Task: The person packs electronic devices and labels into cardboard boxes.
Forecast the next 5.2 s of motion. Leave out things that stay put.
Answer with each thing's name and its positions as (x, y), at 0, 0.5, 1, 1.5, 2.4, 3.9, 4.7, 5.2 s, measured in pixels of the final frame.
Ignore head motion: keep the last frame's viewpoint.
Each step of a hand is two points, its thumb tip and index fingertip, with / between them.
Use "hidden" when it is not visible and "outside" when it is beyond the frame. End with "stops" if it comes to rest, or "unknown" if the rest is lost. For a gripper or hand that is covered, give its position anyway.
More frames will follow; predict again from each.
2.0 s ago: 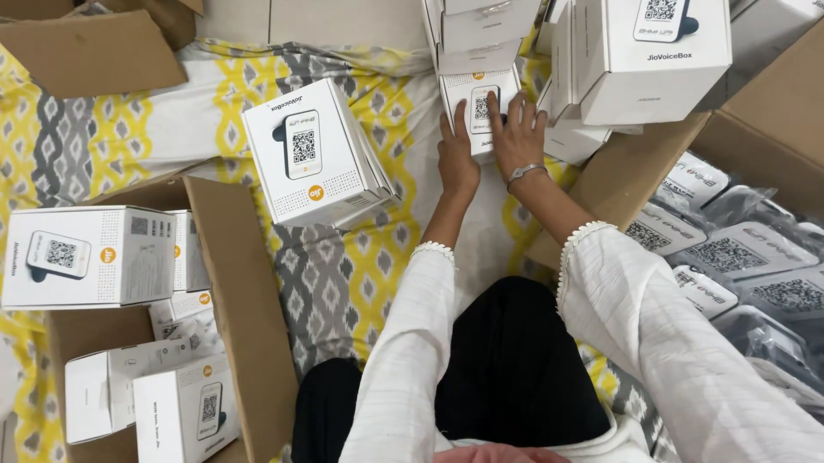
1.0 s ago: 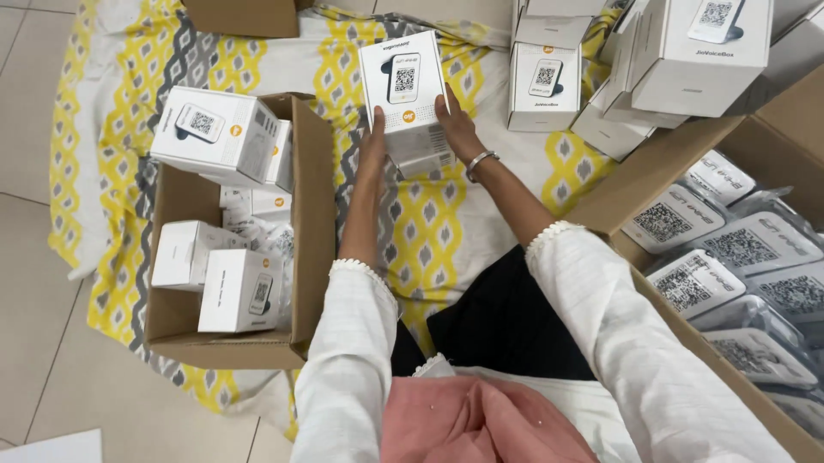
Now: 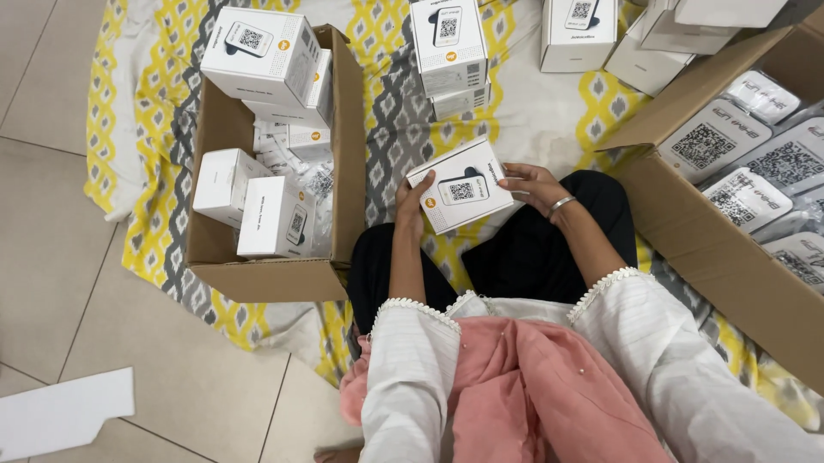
white JioVoiceBox product box: (460, 185) (475, 178) (492, 157) (483, 174) (465, 170) (460, 156) stops
plastic-wrapped white QR speaker device: (711, 140) (711, 140) (711, 140) (711, 140) (711, 140) (691, 133) (491, 155) (481, 186)
left hand: (432, 175)/(422, 169) (448, 175)/(430, 156) (470, 198)/(452, 147) (444, 171)/(446, 164) (452, 127)/(430, 95) (644, 134)/(646, 100) (450, 172)/(452, 161) (439, 167)/(451, 167)
right hand: (501, 183)/(499, 169) (505, 170)/(512, 165) (488, 186)/(490, 174) (476, 219)/(481, 186) (480, 217)/(481, 200) (691, 149)/(695, 99) (507, 157)/(506, 161) (514, 190)/(505, 195)

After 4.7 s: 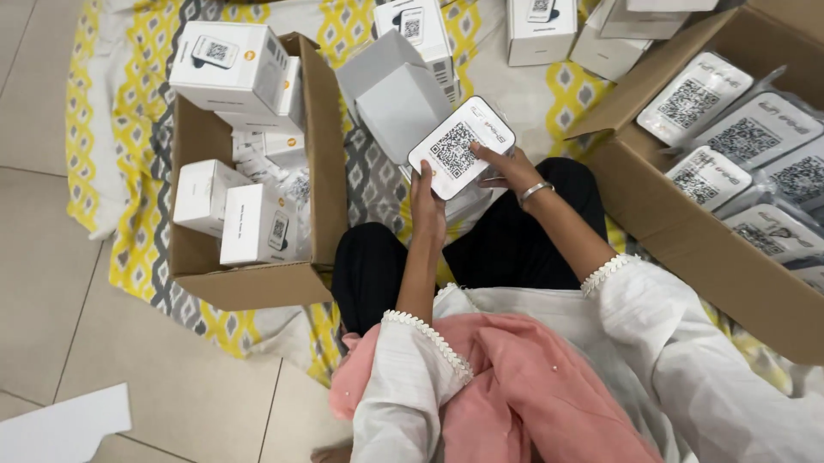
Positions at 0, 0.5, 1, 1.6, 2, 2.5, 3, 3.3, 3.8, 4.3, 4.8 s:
white JioVoiceBox product box: (422, 135) (422, 135) (422, 135) (434, 166) (429, 170) (426, 169) (426, 173) stops
plastic-wrapped white QR speaker device: (461, 147) (456, 179) (458, 177) (444, 178) (440, 181) (435, 183) (431, 188) stops
white QR code label card: hidden hidden hidden hidden hidden hidden hidden hidden hidden (257, 162) (240, 156)
left hand: (424, 166)/(426, 155) (414, 162)/(428, 162) (449, 173)/(438, 171) (441, 206)/(422, 178) (425, 204)/(417, 186) (432, 210)/(430, 189) (427, 201)/(401, 176) (328, 192)/(321, 175) (263, 161)/(250, 153) (269, 164)/(269, 171) (258, 166)/(258, 166)
right hand: (475, 148)/(478, 152) (488, 180)/(482, 186) (461, 204)/(458, 206) (484, 198)/(495, 186) (472, 197)/(470, 176) (465, 200)/(450, 173) (449, 215)/(448, 173) (379, 201)/(371, 177) (316, 217)/(315, 216) (302, 226)/(293, 224) (299, 220)/(290, 221)

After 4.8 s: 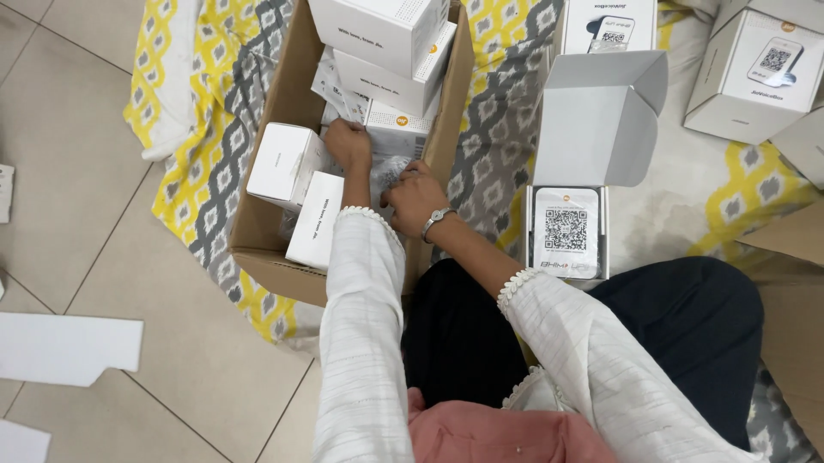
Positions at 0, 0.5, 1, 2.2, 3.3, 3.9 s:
white JioVoiceBox product box: (570, 212) (570, 212) (564, 206) (567, 217) (567, 224) (563, 229)
white QR code label card: (342, 113) (343, 101) (544, 210) (551, 240) (557, 247) hidden
left hand: (358, 129)/(357, 129) (346, 117)/(325, 116) (521, 220)/(509, 210) (511, 171)/(530, 171) (504, 188)/(522, 173) (525, 203)/(522, 186)
right hand: (399, 212)/(388, 209) (401, 216)/(390, 206) (594, 252)/(615, 221) (549, 251)/(554, 217) (618, 227)/(623, 208) (644, 216)/(637, 204)

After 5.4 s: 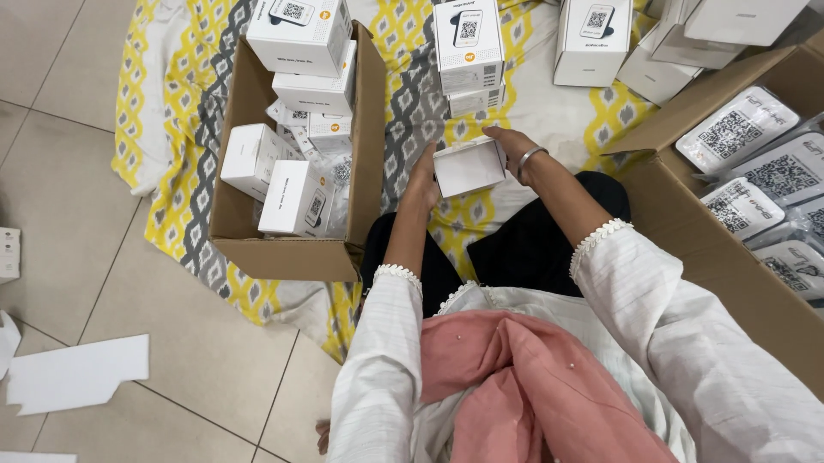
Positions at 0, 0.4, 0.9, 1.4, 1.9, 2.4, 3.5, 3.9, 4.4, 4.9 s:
white JioVoiceBox product box: (469, 170) (463, 161) (462, 155) (462, 145) (464, 140) (467, 139) (471, 157) stops
left hand: (437, 140)/(451, 144) (437, 152)/(430, 162) (419, 119)/(435, 132) (423, 100)/(429, 113) (430, 94)/(430, 107) (433, 90)/(437, 111) (451, 122)/(440, 123) (454, 122)/(449, 130) (443, 121)/(443, 134) (444, 124)/(444, 133)
right hand: (484, 128)/(482, 137) (481, 140)/(488, 124) (483, 107)/(484, 108) (486, 86)/(478, 95) (491, 88)/(479, 90) (498, 87)/(485, 92) (480, 116)/(487, 127) (479, 119)/(491, 128) (459, 168)/(457, 119) (464, 182)/(455, 130)

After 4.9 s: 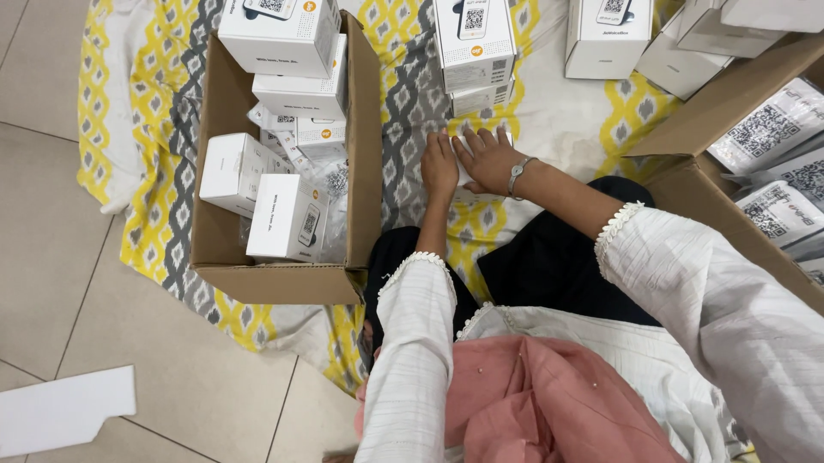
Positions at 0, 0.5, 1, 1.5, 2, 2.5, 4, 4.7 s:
white JioVoiceBox product box: (471, 165) (470, 162) (471, 169) (535, 131) outside outside (626, 11) (626, 11)
white JioVoiceBox product box: (475, 39) (475, 39) (475, 39) (475, 39) (475, 39) (475, 39) (476, 194) (478, 157)
left hand: (445, 132)/(444, 141) (442, 134)/(441, 140) (433, 142)/(438, 146) (506, 133)/(501, 132) (592, 17)/(577, 8) (597, 5)/(580, 8) (452, 155)/(442, 147) (476, 170)/(463, 160)
right hand: (468, 192)/(456, 138) (475, 189)/(450, 139) (489, 185)/(444, 147) (545, 180)/(528, 130) (622, 26)/outside (629, 21)/outside (529, 149)/(504, 157) (503, 177)/(500, 188)

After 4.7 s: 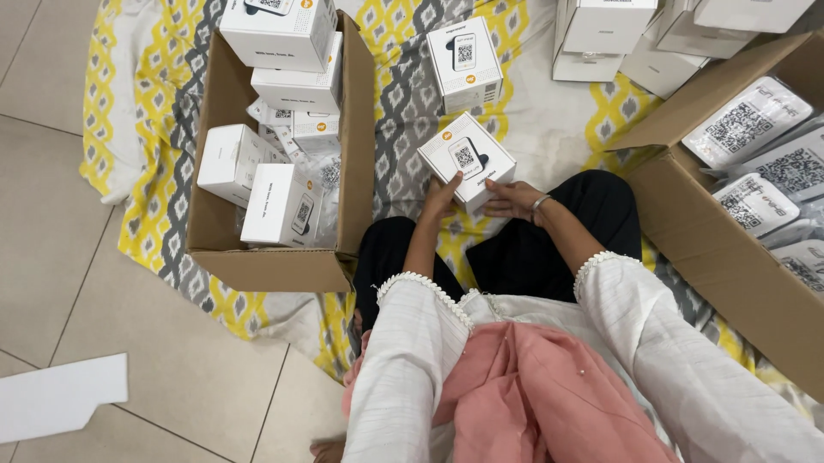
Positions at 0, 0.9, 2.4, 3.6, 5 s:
white JioVoiceBox product box: (466, 159) (469, 164) (476, 149) (462, 147) (478, 137)
plastic-wrapped white QR speaker device: (754, 206) (754, 206) (754, 206) (754, 206) (685, 181)
left hand: (463, 172)/(452, 163) (457, 167)/(438, 155) (409, 139)/(408, 122) (458, 165)/(463, 152) (680, 176)/(663, 143)
right hand: (489, 179)/(487, 190) (497, 190)/(489, 195) (479, 180)/(475, 178) (456, 190)/(463, 185) (698, 176)/(701, 141)

